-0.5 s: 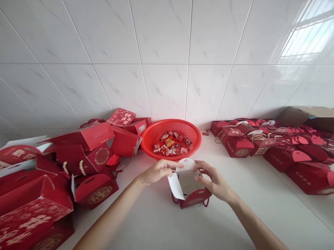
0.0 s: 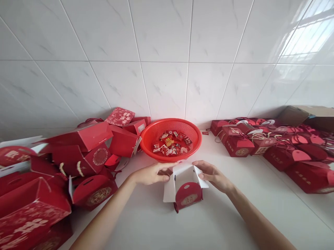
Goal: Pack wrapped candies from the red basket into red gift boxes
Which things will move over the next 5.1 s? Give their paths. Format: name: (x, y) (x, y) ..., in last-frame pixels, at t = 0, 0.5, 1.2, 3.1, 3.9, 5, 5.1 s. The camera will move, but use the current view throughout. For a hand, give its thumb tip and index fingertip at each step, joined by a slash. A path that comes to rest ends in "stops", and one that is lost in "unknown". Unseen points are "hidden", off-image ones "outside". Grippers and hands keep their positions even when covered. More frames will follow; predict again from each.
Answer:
red gift box with rounded flaps and ribbon handle: (187, 187) (181, 190) (180, 187) (177, 184) stops
left hand: (172, 181)/(180, 165) (178, 180)/(183, 176) (184, 211)/(176, 182) (164, 151)/(165, 145) (178, 129)/(182, 121) (177, 145)/(179, 142) (177, 148)/(181, 143)
right hand: (199, 174)/(192, 165) (192, 173)/(188, 166) (187, 202)/(179, 171) (182, 135)/(181, 133) (178, 132)/(179, 130) (183, 131)/(182, 129) (183, 131)/(183, 129)

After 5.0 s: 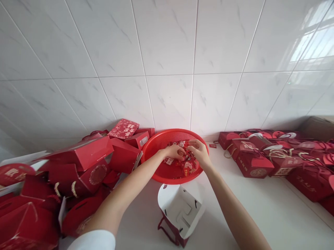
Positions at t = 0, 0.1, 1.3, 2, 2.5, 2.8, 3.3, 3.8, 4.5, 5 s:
left hand: (183, 160)/(185, 156) (182, 164)/(187, 157) (179, 156)/(177, 153) (180, 153)/(186, 145) (179, 150)/(183, 152) (189, 162)/(187, 161) (192, 164)/(183, 162) (194, 141)/(189, 141) (187, 141)/(185, 146) (184, 152)/(187, 151)
right hand: (188, 146)/(188, 143) (189, 146)/(188, 143) (191, 144)/(191, 141) (193, 142)/(196, 139) (193, 143)/(195, 139) (193, 143)/(195, 139) (192, 144)/(193, 140) (191, 137)/(191, 140) (195, 139)/(197, 138) (195, 141)/(196, 139)

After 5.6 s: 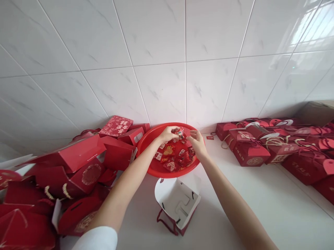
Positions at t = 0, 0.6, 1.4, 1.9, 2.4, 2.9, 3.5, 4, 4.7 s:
bunch of wrapped candies: hidden hidden (183, 138) (187, 134) (187, 135) (182, 136) (189, 133) (189, 132) (191, 132)
left hand: (178, 138)/(182, 130) (168, 145)/(175, 140) (183, 136)/(183, 133) (169, 154)/(168, 150) (175, 147)/(170, 145) (179, 130)/(177, 129) unknown
right hand: (187, 137)/(189, 132) (188, 137)/(190, 132) (184, 137)/(185, 134) (183, 134)/(186, 137) (185, 132)/(187, 138) (183, 133)/(182, 134) (190, 130)/(189, 132) (190, 130)/(189, 132) (193, 129)/(192, 133)

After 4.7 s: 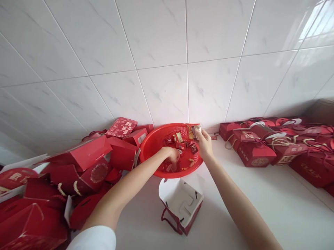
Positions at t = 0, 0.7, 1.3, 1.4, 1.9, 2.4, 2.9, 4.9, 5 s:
red gift box with rounded flaps and ribbon handle: (181, 205) (181, 205) (181, 205) (181, 205) (181, 205) (181, 205) (181, 205) (180, 216) (181, 216)
bunch of wrapped candies: (194, 132) (193, 133) (193, 132) (193, 132) (192, 132) (191, 133) (184, 143) (180, 211) (181, 217)
left hand: (173, 173)/(174, 165) (178, 143)/(181, 145) (179, 146)/(185, 147) (182, 149)/(186, 147) (183, 149)/(185, 148) (183, 150)/(184, 147) (180, 175)/(184, 172) (162, 221)/(171, 187) unknown
right hand: (195, 129)/(195, 133) (194, 129)/(194, 133) (194, 129)/(194, 133) (194, 129)/(194, 133) (194, 129)/(193, 134) (192, 130)/(191, 133) (193, 143)/(191, 148) (184, 203)/(185, 210) (186, 212)/(191, 220)

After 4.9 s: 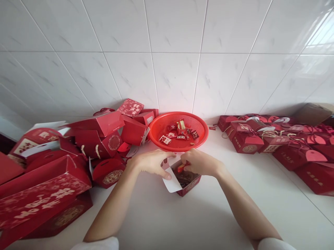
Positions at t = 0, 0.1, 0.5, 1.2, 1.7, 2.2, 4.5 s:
red gift box with rounded flaps and ribbon handle: (183, 178) (183, 177) (185, 176) (189, 180) (192, 185) (188, 175) (282, 155)
right hand: (186, 169)/(187, 174) (187, 175)/(192, 179) (202, 167)/(198, 159) (201, 196)/(195, 177) (195, 182)/(196, 166) (195, 173)/(199, 166) (281, 142)/(287, 139)

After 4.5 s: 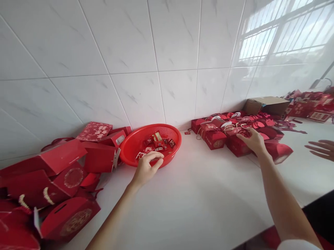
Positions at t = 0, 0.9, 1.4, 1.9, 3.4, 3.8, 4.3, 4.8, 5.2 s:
red gift box with rounded flaps and ribbon handle: (241, 144) (232, 136) stops
red gift box with oblong window: (55, 158) (55, 158) (59, 151) (62, 145) (164, 179) (163, 182) stops
left hand: (163, 159)/(164, 159) (92, 138)/(95, 135) unknown
right hand: (237, 134)/(240, 130) (225, 138)/(228, 125) (206, 149)/(205, 143) (199, 154)/(197, 149) (163, 155)/(165, 161) (168, 140)/(169, 145) (161, 139)/(161, 140) (169, 129)/(169, 129) (167, 131)/(167, 130)

